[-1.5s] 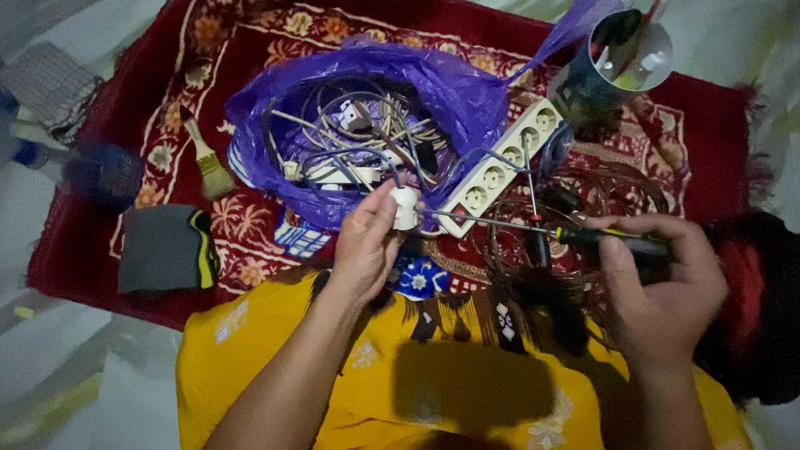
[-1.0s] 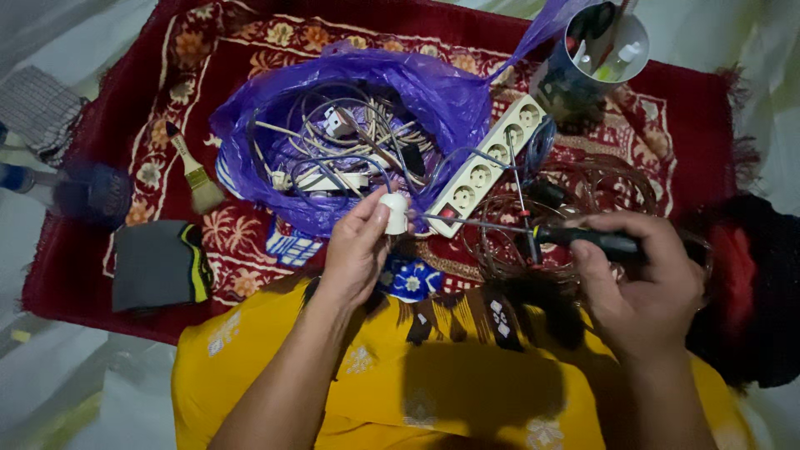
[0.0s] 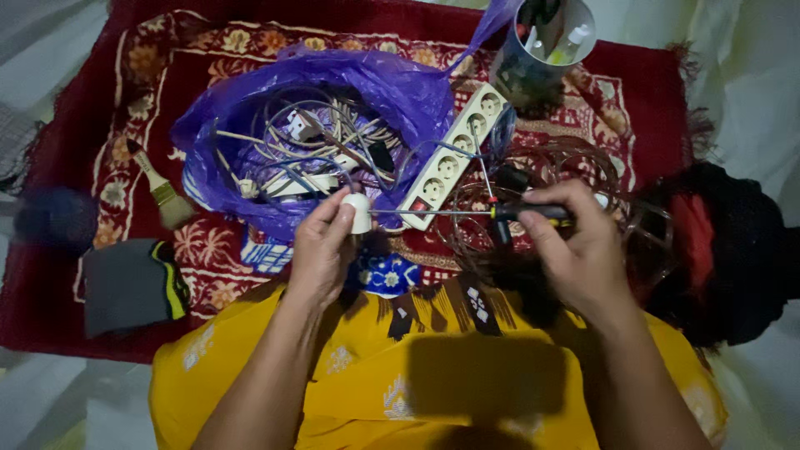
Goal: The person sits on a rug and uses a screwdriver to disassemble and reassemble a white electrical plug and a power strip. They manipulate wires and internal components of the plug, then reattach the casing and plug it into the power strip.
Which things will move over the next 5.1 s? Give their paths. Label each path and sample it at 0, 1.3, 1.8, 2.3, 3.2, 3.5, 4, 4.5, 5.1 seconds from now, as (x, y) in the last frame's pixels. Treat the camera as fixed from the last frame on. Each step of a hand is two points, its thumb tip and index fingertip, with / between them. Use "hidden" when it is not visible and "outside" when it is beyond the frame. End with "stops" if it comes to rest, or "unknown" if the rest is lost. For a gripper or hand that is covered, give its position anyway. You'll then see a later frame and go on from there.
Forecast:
white electrical plug with blue cord: (358, 212) (427, 213) (424, 207) (414, 210) (412, 207) (382, 216) (372, 216) (379, 219) (377, 220)
black and yellow screwdriver: (508, 212) (607, 239) (589, 246) (583, 249) (571, 238) (535, 221) (521, 212) (529, 215) (527, 215)
left hand: (350, 208)/(357, 188) (426, 209)/(432, 188) (420, 202)/(420, 185) (414, 204)/(413, 187) (408, 202)/(406, 184) (378, 209)/(382, 192) (362, 210)/(372, 195) (368, 212)/(379, 195) (365, 214)/(372, 198)
right hand: (525, 217)/(530, 204) (638, 241)/(645, 233) (617, 254)/(625, 246) (611, 248)/(611, 244) (594, 237)/(601, 224) (565, 218)/(572, 199) (546, 218)/(557, 186) (553, 217)/(559, 193) (552, 225)/(562, 187)

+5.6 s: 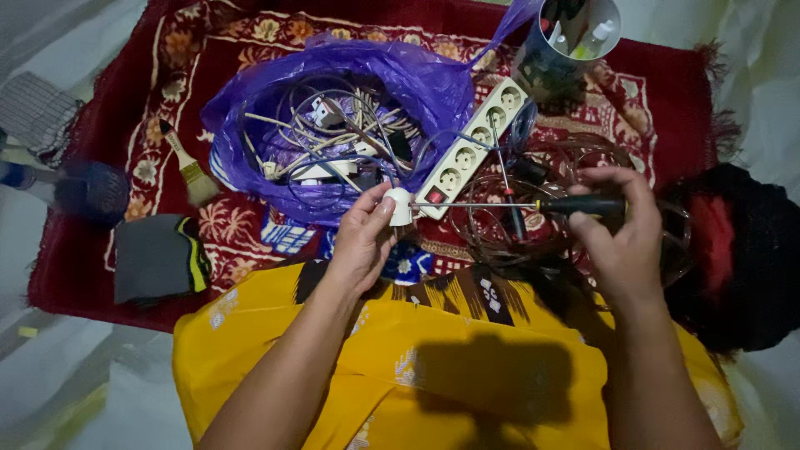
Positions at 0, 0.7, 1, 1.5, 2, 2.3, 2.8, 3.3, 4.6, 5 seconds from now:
white electrical plug with blue cord: (399, 206) (370, 194) (367, 200) (428, 224) (440, 233) (442, 234) (443, 235) (444, 235) (432, 229) (432, 228)
black and yellow screwdriver: (550, 205) (558, 207) (532, 209) (506, 201) (476, 190) stops
left hand: (387, 199)/(395, 185) (349, 184)/(375, 171) (348, 190)/(375, 172) (420, 226)/(425, 200) (432, 241)/(433, 216) (435, 243)/(435, 219) (436, 242)/(437, 219) (434, 241)/(434, 220) (419, 223)/(435, 201) (418, 222)/(436, 201)
right hand: (580, 217)/(593, 184) (593, 197)/(594, 193) (519, 207)/(528, 207) (465, 229)/(469, 210) (442, 258)/(447, 236) (443, 256)/(448, 235) (443, 256)/(448, 235) (446, 256)/(449, 234) (473, 231)/(456, 224) (478, 228)/(460, 220)

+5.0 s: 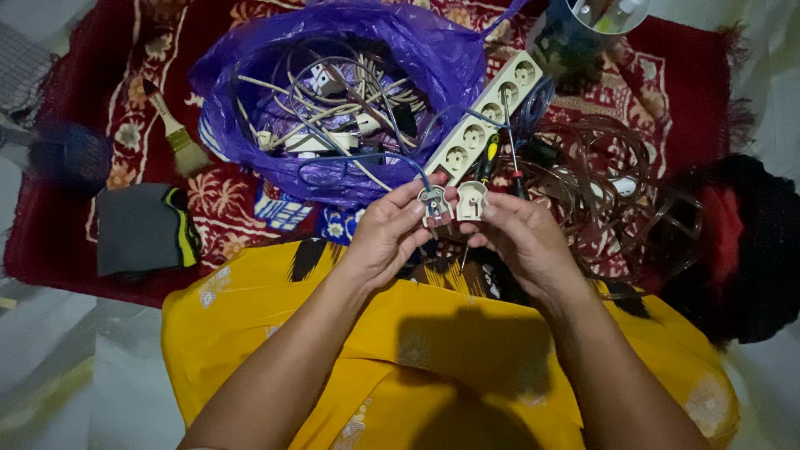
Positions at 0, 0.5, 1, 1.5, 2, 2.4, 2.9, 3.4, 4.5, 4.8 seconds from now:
white electrical plug with blue cord: (436, 206) (438, 208) (441, 207) (450, 207) (447, 208) (445, 207) (445, 208) (412, 196) stops
black and yellow screwdriver: (486, 169) (486, 169) (486, 169) (486, 169) (486, 169) (486, 169) (486, 169) (486, 169) (567, 191) (549, 192)
left hand: (422, 199)/(441, 177) (424, 201)/(442, 178) (427, 203)/(442, 179) (436, 214)/(439, 193) (437, 213)/(436, 190) (434, 211)/(434, 190) (437, 214)/(434, 195) (397, 186)/(418, 175) (398, 186)/(416, 169) (398, 185)/(415, 168)
right hand: (486, 208)/(466, 198) (487, 208)/(467, 200) (485, 212)/(467, 199) (458, 221)/(464, 191) (451, 226)/(460, 191) (453, 222)/(459, 192) (452, 226)/(455, 206) (478, 189)/(487, 183) (595, 200)/(667, 173) (572, 198)/(634, 178)

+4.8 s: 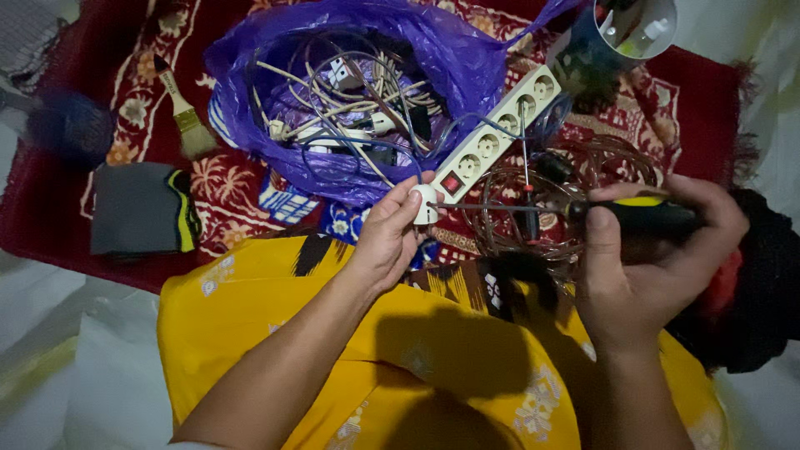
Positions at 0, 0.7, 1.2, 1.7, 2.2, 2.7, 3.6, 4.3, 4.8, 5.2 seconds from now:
white electrical plug with blue cord: (424, 204) (409, 199) (399, 191) (397, 191) (396, 188) (395, 187) (392, 184) (391, 183) (392, 184) (362, 166)
black and yellow screwdriver: (588, 211) (547, 221) (548, 228) (542, 228) (547, 225) (549, 222) (541, 221) (536, 223) (536, 225) (592, 188)
left hand: (415, 191)/(432, 175) (412, 190)/(418, 169) (406, 185)/(406, 165) (406, 185)/(406, 166) (402, 183)/(399, 164) (402, 181)/(402, 164) (402, 178)/(405, 161) (401, 178)/(402, 160) (403, 180)/(403, 162) (370, 166)/(360, 144)
right hand: (600, 218)/(667, 203) (561, 227)/(602, 195) (600, 238)/(605, 219) (593, 223)/(591, 236) (587, 220)/(593, 232) (591, 229)/(593, 234) (588, 221)/(587, 231) (577, 229)/(577, 233) (572, 227)/(560, 234) (610, 204)/(604, 190)

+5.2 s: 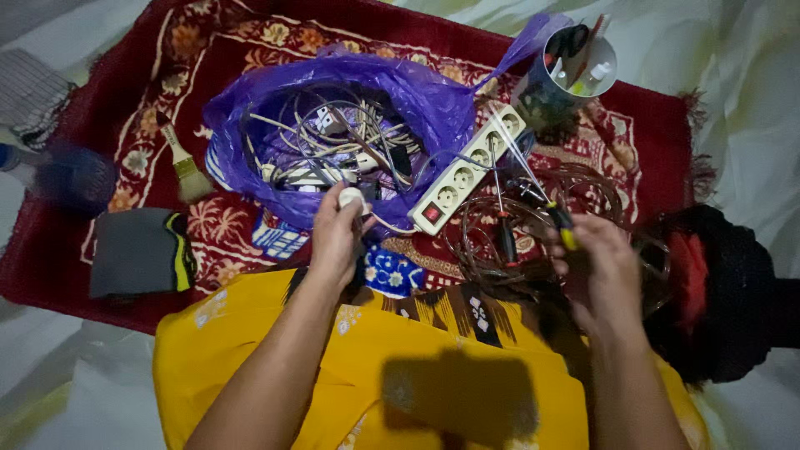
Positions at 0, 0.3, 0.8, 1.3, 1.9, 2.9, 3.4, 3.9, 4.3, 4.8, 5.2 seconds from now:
white electrical plug with blue cord: (351, 200) (371, 199) (379, 206) (367, 200) (424, 236) (470, 290) (513, 240) (480, 257) (565, 266) (572, 243) (578, 224)
black and yellow screwdriver: (556, 214) (483, 243) (458, 255) (439, 269) hidden (445, 278) stops
left hand: (359, 199)/(349, 180) (375, 206)/(362, 194) (382, 215)/(376, 185) (370, 206)/(363, 173) (429, 249)/(416, 227) (398, 225)/(400, 218) (412, 240)/(410, 227) (449, 273)/(460, 260) (381, 163)/(384, 152) (194, 34)/(200, 67) (174, 99)/(161, 80)
right hand: (577, 228)/(572, 216) (479, 253)/(484, 235) (454, 274)/(463, 250) (456, 279)/(450, 269) (438, 244)/(440, 219) (489, 240)/(467, 239) (590, 193)/(579, 186) (526, 206)/(505, 204) (573, 190)/(567, 194) (537, 178)/(547, 173) (513, 185)/(526, 163)

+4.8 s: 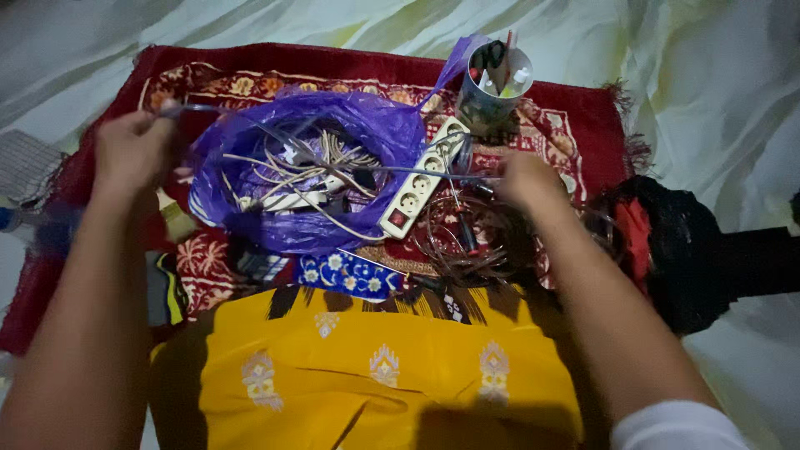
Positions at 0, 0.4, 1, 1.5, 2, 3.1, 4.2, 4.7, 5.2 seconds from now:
white electrical plug with blue cord: (519, 233) (520, 215) (523, 189) (479, 194) (551, 189) (428, 239) (400, 208) (368, 179) (368, 185)
left hand: (171, 104)/(178, 131) (159, 161)/(146, 146) (98, 163)/(60, 137) (379, 218)/(384, 203) (114, 190)/(123, 187) (399, 210)/(402, 218) (386, 185)/(398, 194) (356, 174)/(375, 174) (347, 182)/(372, 193)
right hand: (491, 186)/(500, 180) (473, 196)/(481, 175) (459, 151)/(458, 164) (470, 103)/(468, 104) (568, 100)/(563, 115) (439, 229)/(433, 211) (407, 223)/(401, 161) (553, 203)/(551, 179) (517, 235)/(515, 228)

